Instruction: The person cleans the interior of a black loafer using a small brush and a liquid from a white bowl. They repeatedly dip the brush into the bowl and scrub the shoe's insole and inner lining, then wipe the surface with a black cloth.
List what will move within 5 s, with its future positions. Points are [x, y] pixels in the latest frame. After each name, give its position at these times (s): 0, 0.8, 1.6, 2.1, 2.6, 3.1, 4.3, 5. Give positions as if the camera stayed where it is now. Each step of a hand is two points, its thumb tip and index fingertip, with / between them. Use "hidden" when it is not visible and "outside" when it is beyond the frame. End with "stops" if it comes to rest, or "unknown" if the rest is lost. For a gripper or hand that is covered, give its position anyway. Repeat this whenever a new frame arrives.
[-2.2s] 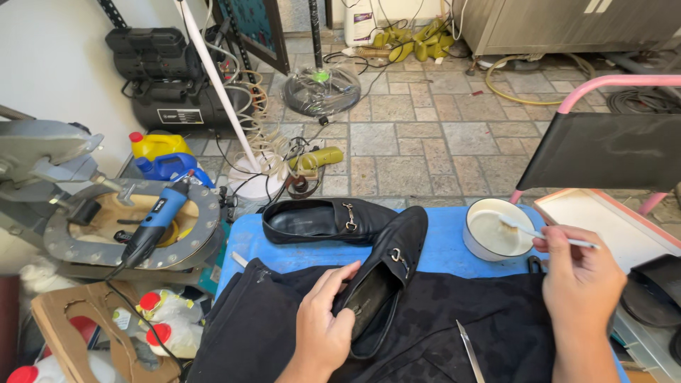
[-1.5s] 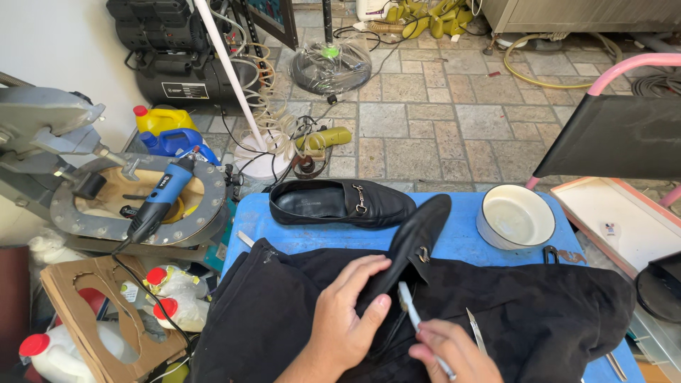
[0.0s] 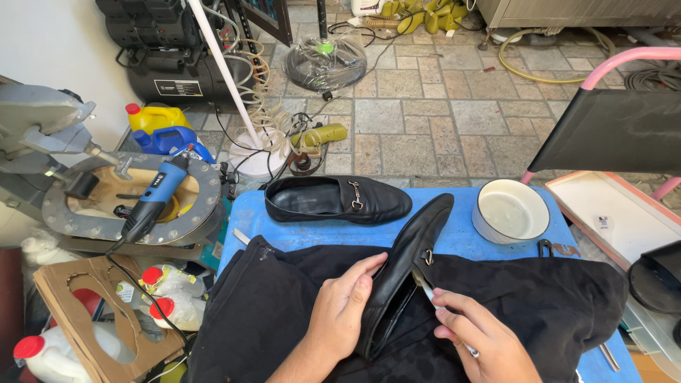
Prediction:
black loafer with metal buckle: [404, 274] [398, 270] [392, 274] [392, 274] [392, 274] [395, 261] [396, 266] [396, 267]
small white brush: [444, 313] [437, 329] [455, 351] [466, 346] [394, 362] [307, 382] stops
black cloth: [404, 319] [404, 319] [404, 319] [404, 319] [372, 316] [334, 317] stops
left hand: [367, 273]/[383, 256] [357, 267]/[376, 253] [339, 255]/[351, 234] [449, 359]/[454, 336] [320, 376]/[317, 357] [372, 355]/[338, 249] [369, 350]/[350, 246] [370, 348]/[352, 249]
right hand: [446, 337]/[445, 324] [450, 347]/[448, 340] [581, 297]/[626, 286] [585, 297]/[614, 302] [534, 289]/[544, 281] [360, 352]/[366, 283] [406, 331]/[375, 292] [410, 317]/[392, 303]

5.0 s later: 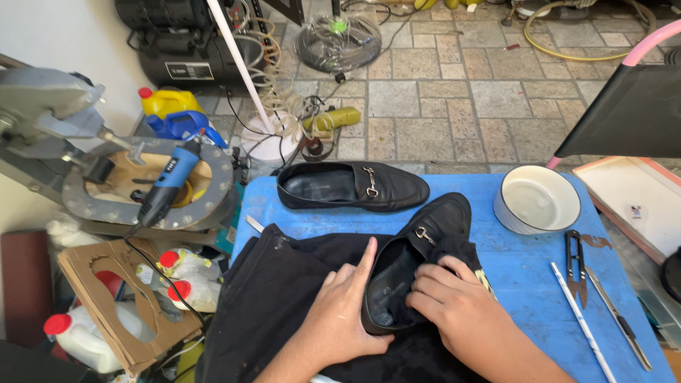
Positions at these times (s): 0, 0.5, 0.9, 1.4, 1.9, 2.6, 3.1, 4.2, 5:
black loafer with metal buckle: [415, 259] [418, 260] [416, 260] [418, 264] [424, 264] [440, 276] stops
black cloth: [356, 311] [359, 311] [358, 309] [368, 311] [367, 308] [365, 308] [365, 310] [376, 315] [376, 315]
left hand: [388, 343]/[370, 240] [386, 345]/[369, 241] [386, 343]/[362, 239] [391, 351]/[359, 237] [382, 344]/[376, 248] [384, 348]/[393, 265] [383, 347]/[393, 261] [391, 345]/[408, 269] [393, 349]/[416, 278]
right hand: [431, 312]/[412, 297] [424, 329]/[401, 326] [433, 320]/[414, 309] [503, 278]/[505, 236] [438, 335]/[411, 308] [452, 327]/[438, 286] [437, 333]/[422, 307] [439, 358]/[410, 309] [426, 335]/[422, 322]

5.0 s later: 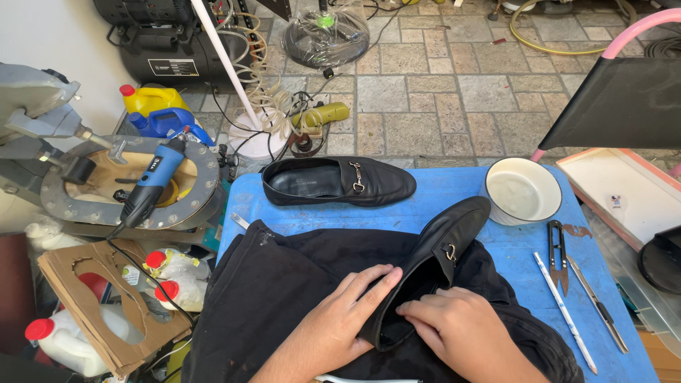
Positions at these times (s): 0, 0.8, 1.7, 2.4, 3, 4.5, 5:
black loafer with metal buckle: [426, 269] [429, 269] [418, 263] [409, 255] [403, 259] [392, 290] [392, 290]
black loafer with metal buckle: [338, 181] [338, 181] [338, 181] [338, 181] [338, 181] [426, 223] [422, 224]
left hand: [378, 342]/[400, 271] [378, 336]/[395, 266] [372, 335]/[379, 252] [361, 268]/[355, 243] [275, 169]/[260, 157] [354, 216]/[361, 205] [364, 214]/[359, 213]
right hand: [410, 327]/[407, 314] [405, 312]/[408, 301] [448, 318]/[451, 309] [486, 291]/[508, 270] [424, 254]/[432, 236] [491, 268]/[457, 187] [489, 265]/[450, 192]

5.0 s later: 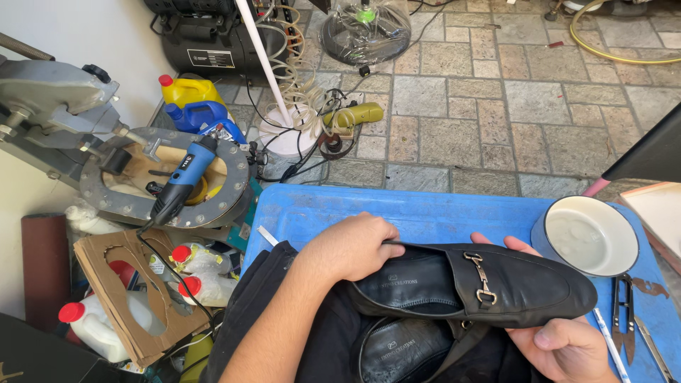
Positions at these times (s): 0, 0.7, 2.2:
black loafer with metal buckle: [468, 283] [464, 280] [453, 268]
left hand: [398, 253]/[392, 248] [387, 254]/[407, 242] [414, 244]/[409, 241]
right hand: [548, 344]/[502, 241] [543, 340]/[499, 241] [523, 294]/[508, 243]

